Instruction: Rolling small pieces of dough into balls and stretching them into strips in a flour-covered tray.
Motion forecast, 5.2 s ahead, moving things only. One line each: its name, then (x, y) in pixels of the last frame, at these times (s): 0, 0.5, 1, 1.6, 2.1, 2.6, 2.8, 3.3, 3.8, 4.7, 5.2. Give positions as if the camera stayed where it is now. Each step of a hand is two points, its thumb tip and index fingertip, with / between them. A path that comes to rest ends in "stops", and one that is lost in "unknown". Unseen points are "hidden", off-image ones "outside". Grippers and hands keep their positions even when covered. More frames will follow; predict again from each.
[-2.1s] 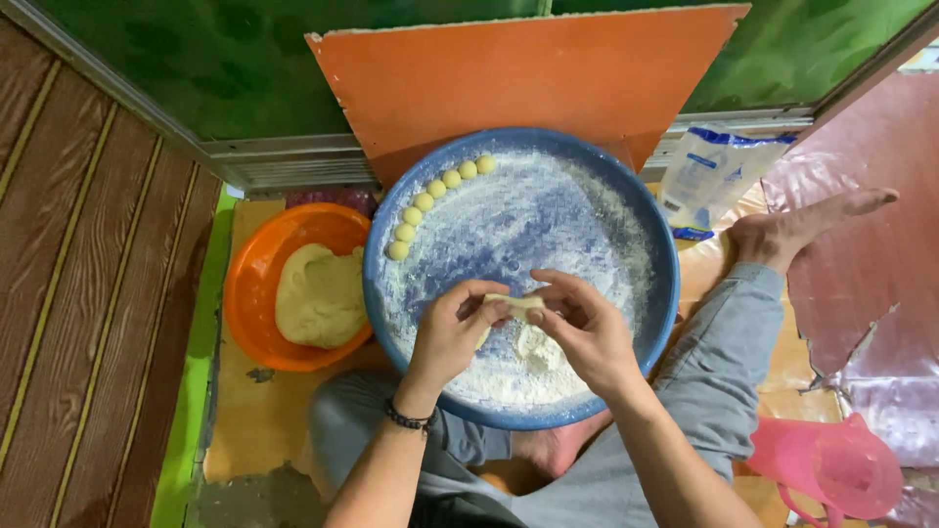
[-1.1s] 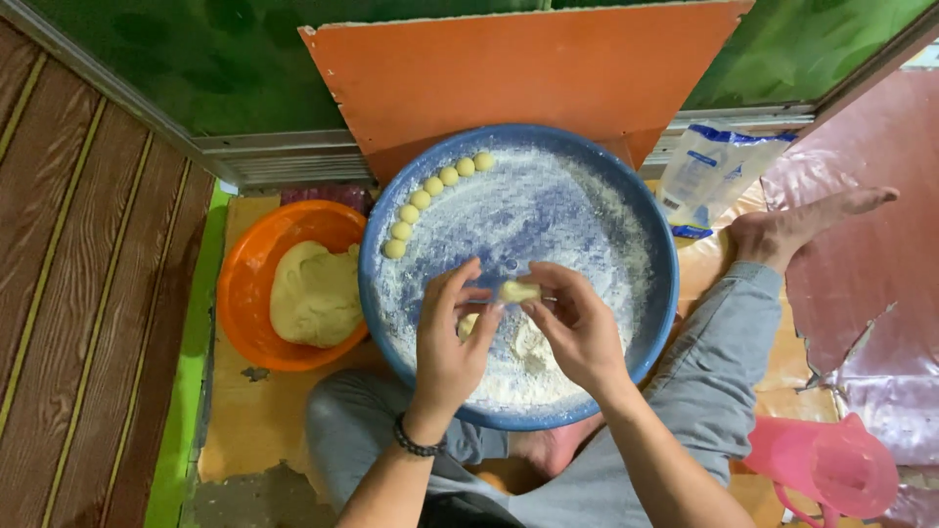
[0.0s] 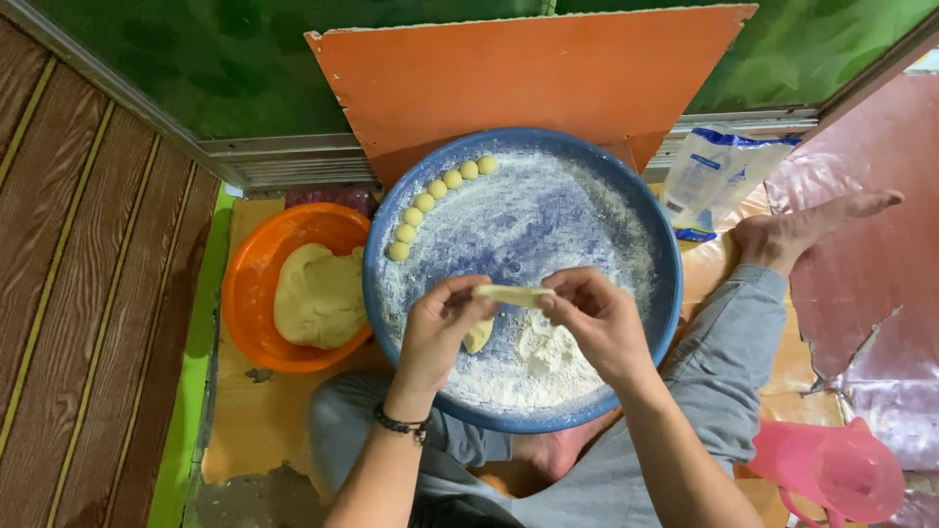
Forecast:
left hand: (489, 303)/(491, 281) (497, 310)/(500, 284) (514, 328)/(520, 272) (481, 357)/(504, 261) (468, 302)/(518, 254) (522, 299)/(527, 247) (507, 305)/(521, 256) (527, 316)/(549, 277) (509, 370)/(518, 288) (498, 387)/(510, 296) (530, 328)/(555, 304)
right hand: (538, 300)/(543, 282) (537, 294)/(540, 275) (488, 312)/(492, 278) (496, 349)/(509, 290) (471, 365)/(485, 271) (513, 285)/(534, 217) (479, 343)/(481, 257) (477, 364)/(484, 278) (516, 329)/(537, 248) (509, 332)/(524, 252) (516, 317)/(525, 247)

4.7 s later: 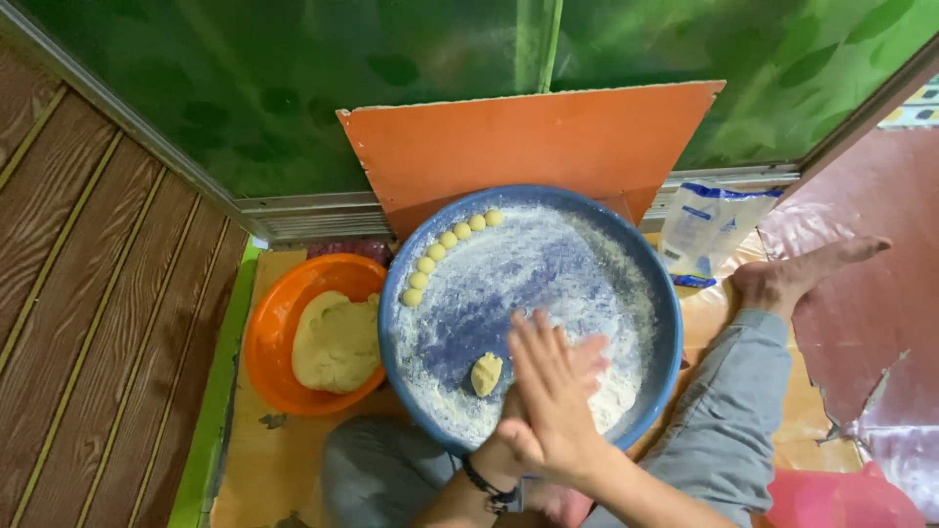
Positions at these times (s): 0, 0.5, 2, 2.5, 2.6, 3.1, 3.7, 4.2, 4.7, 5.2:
left hand: (512, 425)/(521, 337) (540, 367)/(565, 343) (542, 350)/(580, 327) (510, 372)/(526, 311) (552, 346)/(559, 310) (505, 349)/(537, 311) (520, 361)/(558, 349) (491, 328)/(529, 302) (521, 345)/(556, 324) (527, 346)/(552, 315)
right hand: (520, 372)/(533, 295) (527, 357)/(534, 290) (515, 383)/(506, 316) (514, 356)/(513, 303) (512, 361)/(511, 304) (516, 350)/(523, 294) (508, 355)/(518, 303) (489, 393)/(488, 336) (472, 399)/(471, 340) (496, 368)/(497, 305)

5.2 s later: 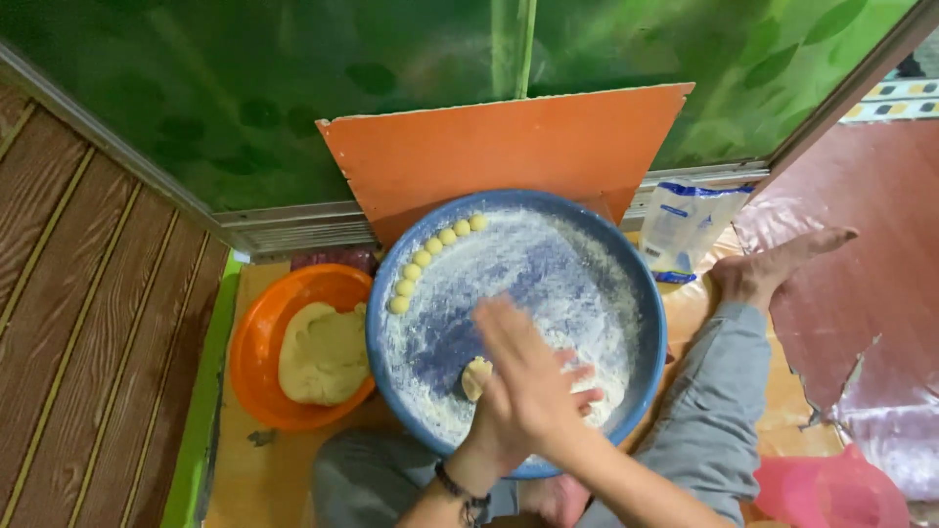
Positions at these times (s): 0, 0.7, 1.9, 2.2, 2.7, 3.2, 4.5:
small piece of yellow dough: hidden hidden (494, 343) (477, 336) (482, 346) (484, 353) (471, 356)
left hand: (508, 353)/(533, 322) (446, 427)/(457, 370) (479, 324)/(505, 288) (465, 319)/(481, 289) (473, 324)/(498, 288) (472, 320)/(500, 290) (461, 329)/(463, 281)
right hand: (478, 376)/(477, 313) (473, 377)/(471, 319) (500, 363)/(502, 328) (503, 372)/(503, 329) (488, 378)/(493, 327) (518, 374)/(532, 316) (524, 374)/(550, 309)

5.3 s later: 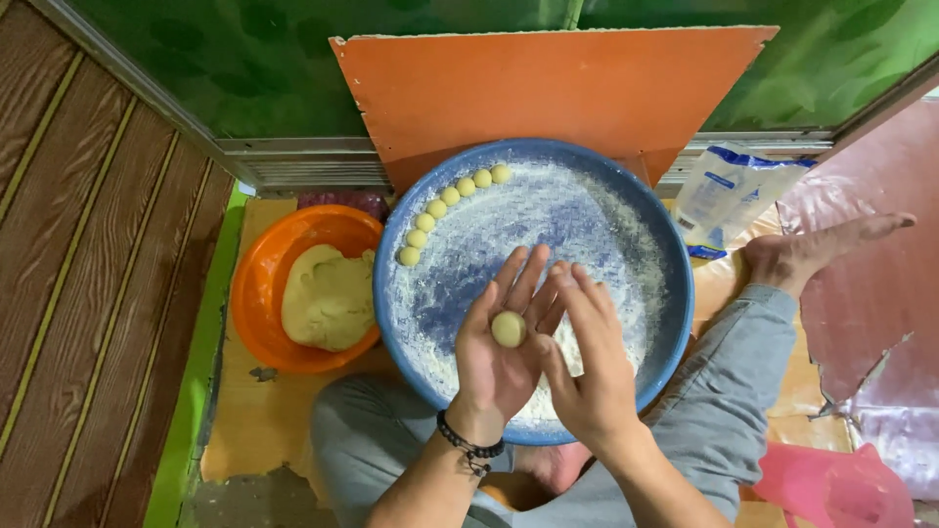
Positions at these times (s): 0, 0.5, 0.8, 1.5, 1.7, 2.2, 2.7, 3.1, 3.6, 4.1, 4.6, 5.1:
small piece of yellow dough: (508, 329) (516, 342) (541, 337) (560, 342) (586, 348) (583, 345) (580, 347) (579, 348) (566, 347) (558, 348) (567, 349) (565, 351)
left hand: (490, 290)/(522, 249) (497, 297)/(535, 268) (515, 296)/(553, 262) (548, 305)/(579, 270) (558, 297)/(607, 270) (583, 318)/(586, 265) (574, 312)/(583, 263) (548, 296)/(599, 269) (550, 296)/(568, 262) (559, 301)/(573, 263) (555, 297)/(590, 270) (556, 298)/(586, 278)
right hand: (539, 343)/(555, 283) (517, 363)/(521, 306) (558, 363)/(575, 307) (588, 372)/(608, 315) (585, 377)/(599, 326) (587, 373)/(606, 331) (573, 378)/(581, 321) (584, 372)/(594, 330) (570, 380)/(588, 323) (562, 379)/(563, 328) (568, 368)/(567, 329) (571, 379)/(566, 329)

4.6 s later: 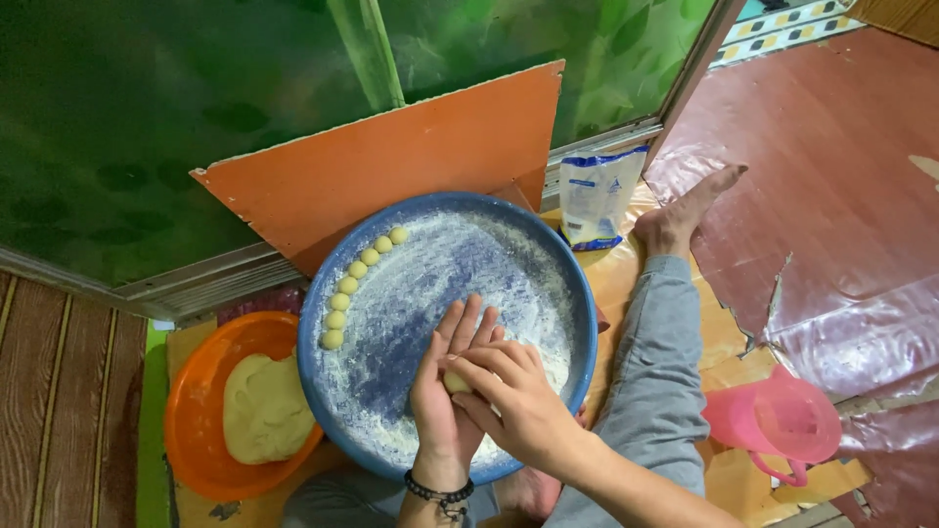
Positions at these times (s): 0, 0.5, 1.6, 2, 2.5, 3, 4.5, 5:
left hand: (435, 337)/(462, 302) (437, 337)/(463, 309) (435, 335)/(476, 314) (432, 334)/(476, 314) (432, 337)/(473, 317) (432, 337)/(475, 317) (426, 335)/(463, 320) (415, 330)/(451, 311)
right hand: (457, 400)/(444, 364) (466, 407)/(445, 365) (469, 406)/(450, 356) (470, 406)/(452, 364) (476, 405)/(451, 367) (480, 406)/(445, 357) (469, 405)/(439, 359) (452, 394)/(449, 338)

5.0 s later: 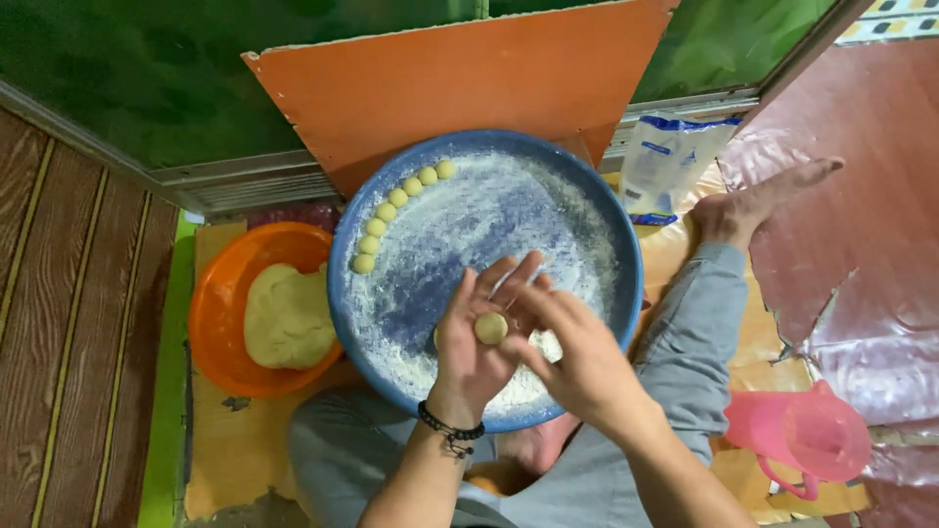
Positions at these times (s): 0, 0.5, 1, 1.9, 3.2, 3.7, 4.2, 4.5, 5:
small piece of yellow dough: (490, 329) hidden hidden (466, 312) (468, 321) (471, 314) (477, 326) (486, 321) hidden
left hand: (466, 271)/(508, 258) (457, 345)/(512, 253) (453, 370)/(554, 301) (439, 269)/(469, 237) (458, 272)/(472, 239) (438, 274)/(479, 233) (451, 270)/(494, 242) (449, 265)/(492, 242) (449, 270)/(499, 234)
right hand: (498, 344)/(506, 285) (444, 395)/(437, 304) (439, 401)/(432, 311) (471, 341)/(478, 279) (518, 331)/(531, 269) (479, 347)/(467, 305) (470, 340)/(464, 304) (476, 337)/(465, 293) (446, 348)/(452, 265)

